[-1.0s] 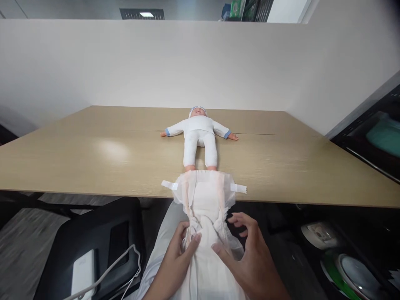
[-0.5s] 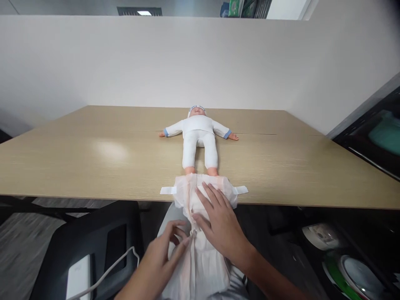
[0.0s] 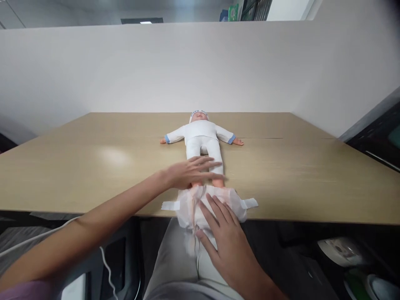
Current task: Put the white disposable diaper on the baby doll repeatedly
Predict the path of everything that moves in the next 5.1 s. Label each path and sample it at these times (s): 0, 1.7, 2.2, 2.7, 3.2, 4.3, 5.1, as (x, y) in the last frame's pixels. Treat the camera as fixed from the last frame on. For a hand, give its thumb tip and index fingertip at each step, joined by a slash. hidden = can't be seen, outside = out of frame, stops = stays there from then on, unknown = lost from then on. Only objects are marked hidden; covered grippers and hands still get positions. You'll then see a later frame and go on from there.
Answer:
baby doll in white outfit: (201, 139) (195, 132) (198, 138) (199, 139) stops
white disposable diaper: (205, 217) hidden (199, 164) (199, 164) (199, 165) (197, 145) (198, 151)
left hand: (192, 178)/(220, 177) (204, 137)/(211, 123) (187, 171)/(194, 158) (171, 173)/(189, 170) (185, 175)/(188, 171) (190, 128)/(187, 137) (217, 140)/(214, 138)

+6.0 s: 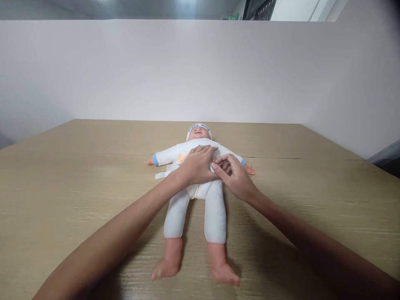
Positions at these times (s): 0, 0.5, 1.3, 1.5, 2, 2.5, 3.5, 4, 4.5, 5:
white disposable diaper: (198, 183) (197, 175) (197, 180) (196, 180) (197, 180) (198, 180) (199, 178) (200, 177) (199, 179) (201, 181)
left hand: (222, 174)/(221, 152) (182, 156)/(181, 152) (166, 165)/(166, 163) (178, 158)/(176, 156) (183, 149)/(187, 150) (186, 155)/(183, 160) (199, 198)/(186, 203) (195, 198)/(188, 201) (193, 193)/(176, 183) (197, 196)/(188, 196)
right hand: (213, 165)/(216, 164) (218, 178)/(209, 160) (179, 170)/(180, 158) (179, 170)/(180, 150) (180, 162)/(181, 146) (191, 159)/(184, 147) (204, 200)/(211, 204) (205, 201)/(208, 200) (210, 193)/(222, 187) (208, 194)/(213, 200)

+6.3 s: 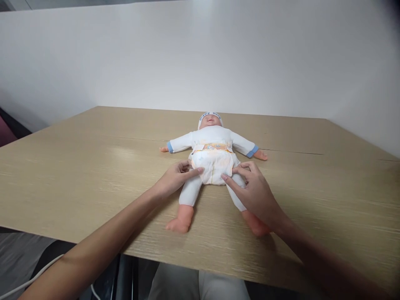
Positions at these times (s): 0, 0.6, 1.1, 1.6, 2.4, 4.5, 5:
baby doll in white outfit: (211, 152) (212, 154) (226, 171) outside outside outside outside
white disposable diaper: (213, 164) (215, 165) (236, 189) (248, 251) outside hidden hidden
left hand: (207, 169)/(205, 168) (187, 153)/(181, 140) (194, 162)/(186, 158) outside outside unknown
right hand: (223, 176)/(227, 176) (244, 155)/(249, 142) (240, 155)/(236, 147) outside outside unknown

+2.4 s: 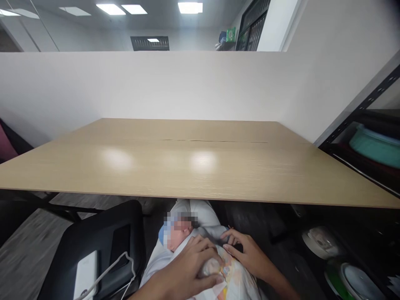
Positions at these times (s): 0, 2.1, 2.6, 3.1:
baby doll in white outfit: (203, 267) (206, 260) (196, 272) (192, 271)
white disposable diaper: (228, 275) hidden hidden (199, 212)
left hand: (226, 290)/(224, 271) (255, 299)/(244, 260) (237, 282)/(233, 278) (238, 282)/(232, 280)

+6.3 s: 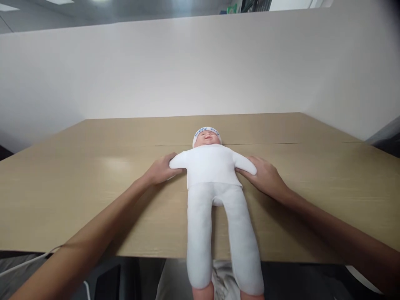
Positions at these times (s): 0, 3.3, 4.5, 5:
baby doll in white outfit: (214, 182) (208, 154) (212, 138) (208, 135)
white disposable diaper: (220, 282) (213, 273) (212, 228) (209, 210)
left hand: (185, 169)/(181, 163) outside (219, 155)/(232, 142) (216, 141)/(219, 133)
right hand: (239, 168)/(241, 165) (208, 272)/(202, 235) (204, 206)/(200, 185) unknown

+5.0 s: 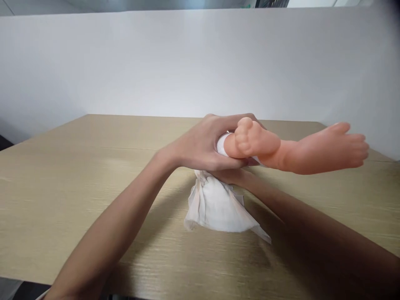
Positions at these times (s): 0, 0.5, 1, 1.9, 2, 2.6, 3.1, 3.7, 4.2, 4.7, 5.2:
baby doll in white outfit: (231, 148) (224, 160) (223, 166) (222, 163) stops
white disposable diaper: (226, 242) (225, 218) (225, 218) (224, 207) (226, 202) (220, 158) (217, 171) (218, 178) (219, 179) (219, 179) (216, 172)
left hand: (250, 161)/(253, 151) (246, 197)/(264, 180) (188, 218)/(212, 207) (202, 226)/(208, 208) (201, 219)/(205, 211) (209, 135)/(205, 142) (204, 146)/(200, 146) (247, 167)/(240, 160) (245, 171)/(240, 157) (242, 171)/(239, 138) (196, 158)/(194, 152)

